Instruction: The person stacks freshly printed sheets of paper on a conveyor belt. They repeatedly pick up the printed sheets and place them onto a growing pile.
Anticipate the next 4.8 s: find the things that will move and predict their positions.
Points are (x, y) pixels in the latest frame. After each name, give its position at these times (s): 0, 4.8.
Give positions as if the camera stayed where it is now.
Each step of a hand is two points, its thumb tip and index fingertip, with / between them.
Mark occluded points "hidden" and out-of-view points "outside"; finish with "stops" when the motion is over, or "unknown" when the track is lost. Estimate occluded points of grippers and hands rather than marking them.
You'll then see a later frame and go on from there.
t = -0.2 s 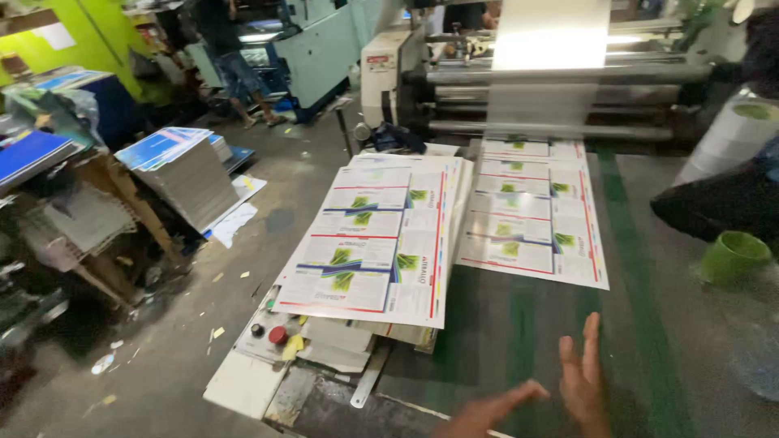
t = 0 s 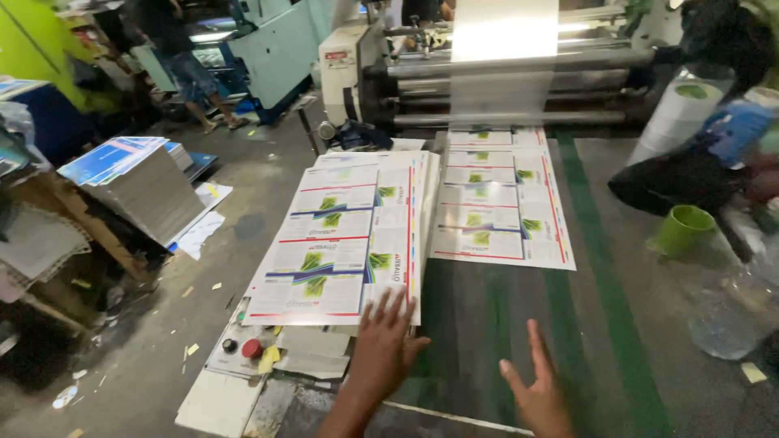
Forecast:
right hand: (505, 362)/(536, 322) (573, 416)/(570, 417)

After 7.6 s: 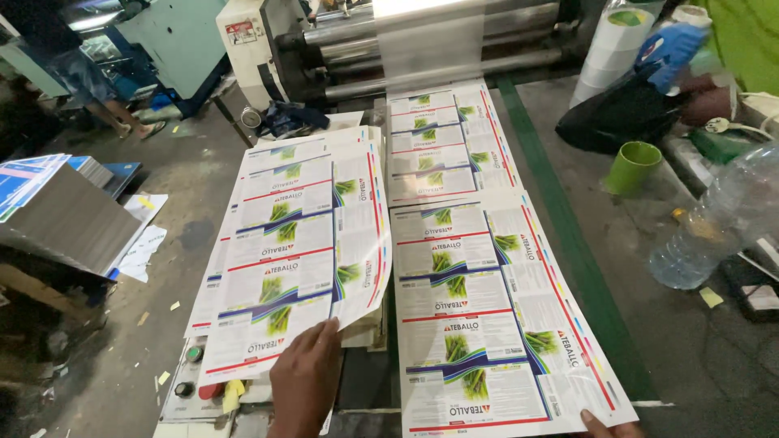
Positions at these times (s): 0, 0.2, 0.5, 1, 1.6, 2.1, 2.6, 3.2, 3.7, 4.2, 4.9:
printed label sheet: hidden (487, 299) (476, 281) (439, 161) (439, 161) (439, 161) (439, 161) (439, 161) (439, 161) (439, 161) hidden
printed label sheet: (298, 249) (304, 256) (298, 266) (345, 288) hidden hidden hidden (494, 320) (490, 300) (473, 199) (473, 199)
printed label sheet: hidden hidden hidden (263, 237) (263, 237) (263, 237) (263, 237) (263, 237) (288, 228) (282, 231) (389, 294)
left hand: (333, 343)/(331, 321) (341, 352)/(339, 332) (340, 352)/(337, 334) (414, 366)/(408, 352) (305, 357)/(283, 335) (181, 391)/(165, 401) (188, 387)/(179, 394) (221, 348)/(191, 349) (339, 327)/(322, 305) (318, 318)/(315, 303) (449, 389)/(434, 358)

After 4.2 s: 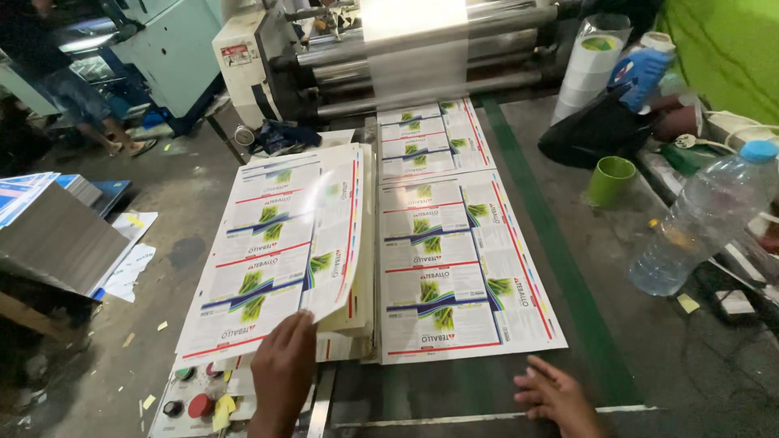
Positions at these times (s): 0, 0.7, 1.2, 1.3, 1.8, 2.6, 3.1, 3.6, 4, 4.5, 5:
printed label sheet: (278, 243) (379, 301) (457, 308) (467, 309) (488, 322) (460, 273) (447, 191) stops
printed label sheet: hidden (266, 242) (266, 242) (266, 242) (281, 248) (295, 282) (356, 298) (426, 315) (489, 316) (493, 322) (474, 311)
printed label sheet: hidden hidden hidden hidden hidden hidden (275, 250) (275, 250) (275, 250) (290, 253) (308, 273)
left hand: (312, 329)/(309, 315) (440, 395)/(425, 365) (330, 339)/(307, 311) (336, 345)/(308, 309) (303, 325)/(301, 314) (338, 353)/(334, 340) (430, 385)/(423, 373) (374, 360)/(362, 334) (342, 354)/(314, 319) (313, 324)/(310, 316) (342, 356)/(337, 348)
right hand: (532, 367)/(531, 363) (487, 391)/(481, 380) (563, 408)/(560, 391) (568, 411)/(566, 392) (585, 429)/(585, 409) (529, 355)/(523, 353) (474, 403)/(464, 384) (534, 393)/(528, 384) (581, 418)/(577, 407) (585, 431)/(587, 418) (554, 418)/(556, 408)

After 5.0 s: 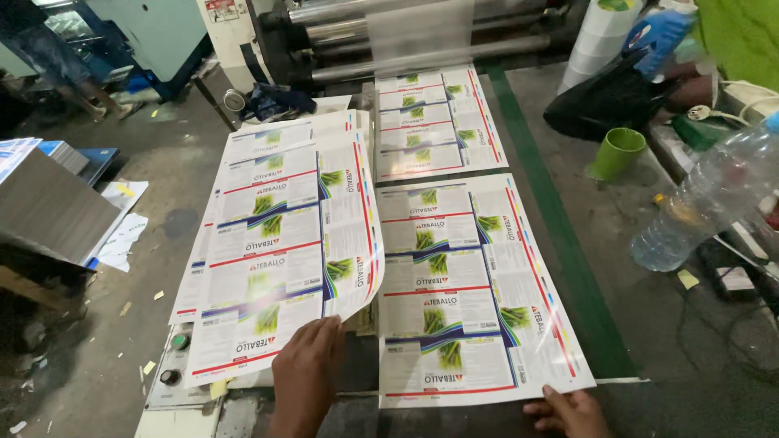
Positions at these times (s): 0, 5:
left hand: (337, 330)/(333, 321) (306, 321)/(303, 309)

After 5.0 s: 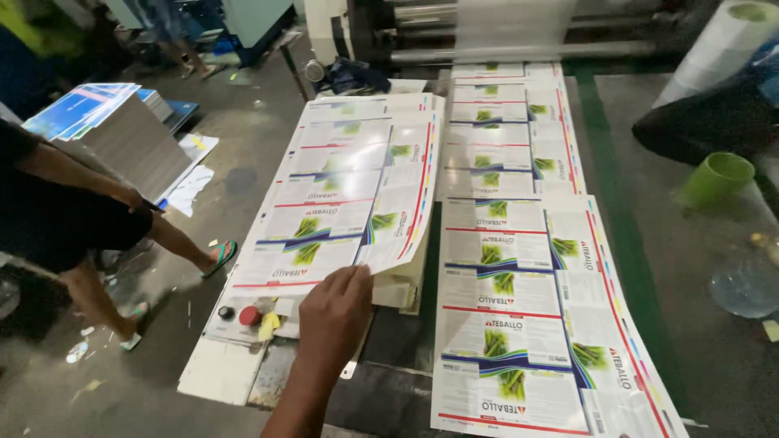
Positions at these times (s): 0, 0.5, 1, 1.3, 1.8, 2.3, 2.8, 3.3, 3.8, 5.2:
printed label sheet: hidden (531, 288) (571, 237) (571, 237) (571, 237) (571, 237) (571, 237) (571, 237) hidden hidden
printed label sheet: (341, 195) (352, 223) (374, 234) (425, 272) (506, 289) (552, 307) (552, 308) (537, 291) (510, 137) (510, 137)
printed label sheet: hidden hidden (346, 162) (346, 162) (346, 162) (394, 177) (472, 203) (473, 206) (556, 225) hidden
left hand: (370, 284)/(370, 273) (382, 310)/(378, 299) (410, 325)/(408, 312) (492, 377)/(489, 362) (385, 291)/(378, 268) (371, 287)/(369, 272) (393, 307)/(393, 291) (395, 313)/(391, 302) (422, 331)/(420, 318) (232, 308)/(218, 315)

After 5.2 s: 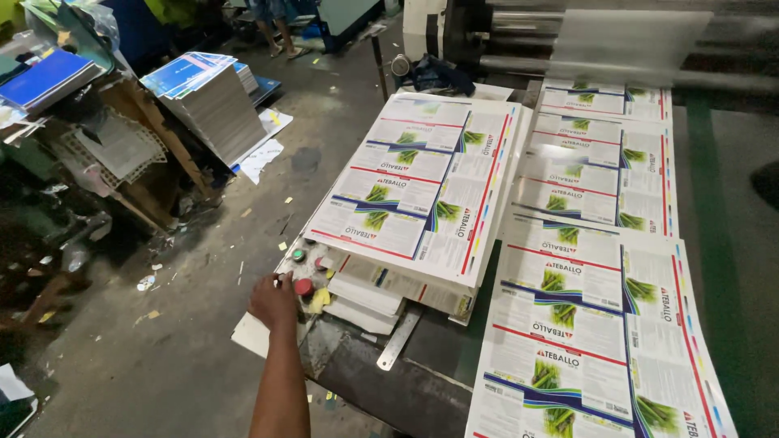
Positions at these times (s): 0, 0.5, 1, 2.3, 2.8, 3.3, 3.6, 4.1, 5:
printed label sheet: hidden hidden (627, 321) (741, 137) (741, 137) (741, 137) (741, 137) hidden hidden
printed label sheet: (416, 180) (416, 180) (416, 180) (484, 251) (544, 300) (595, 342) (596, 321) (592, 252) (634, 190)
printed label sheet: hidden hidden hidden (430, 153) (430, 153) (468, 170) (495, 170) (492, 191) (586, 319)
left hand: (290, 273)/(276, 277) (286, 277)/(275, 276) (376, 263)/(362, 240) (532, 379)/(527, 363) (450, 277)/(439, 245) (434, 288)/(433, 266) (435, 268)/(437, 258) (440, 297)/(443, 284) (458, 290)/(455, 273)

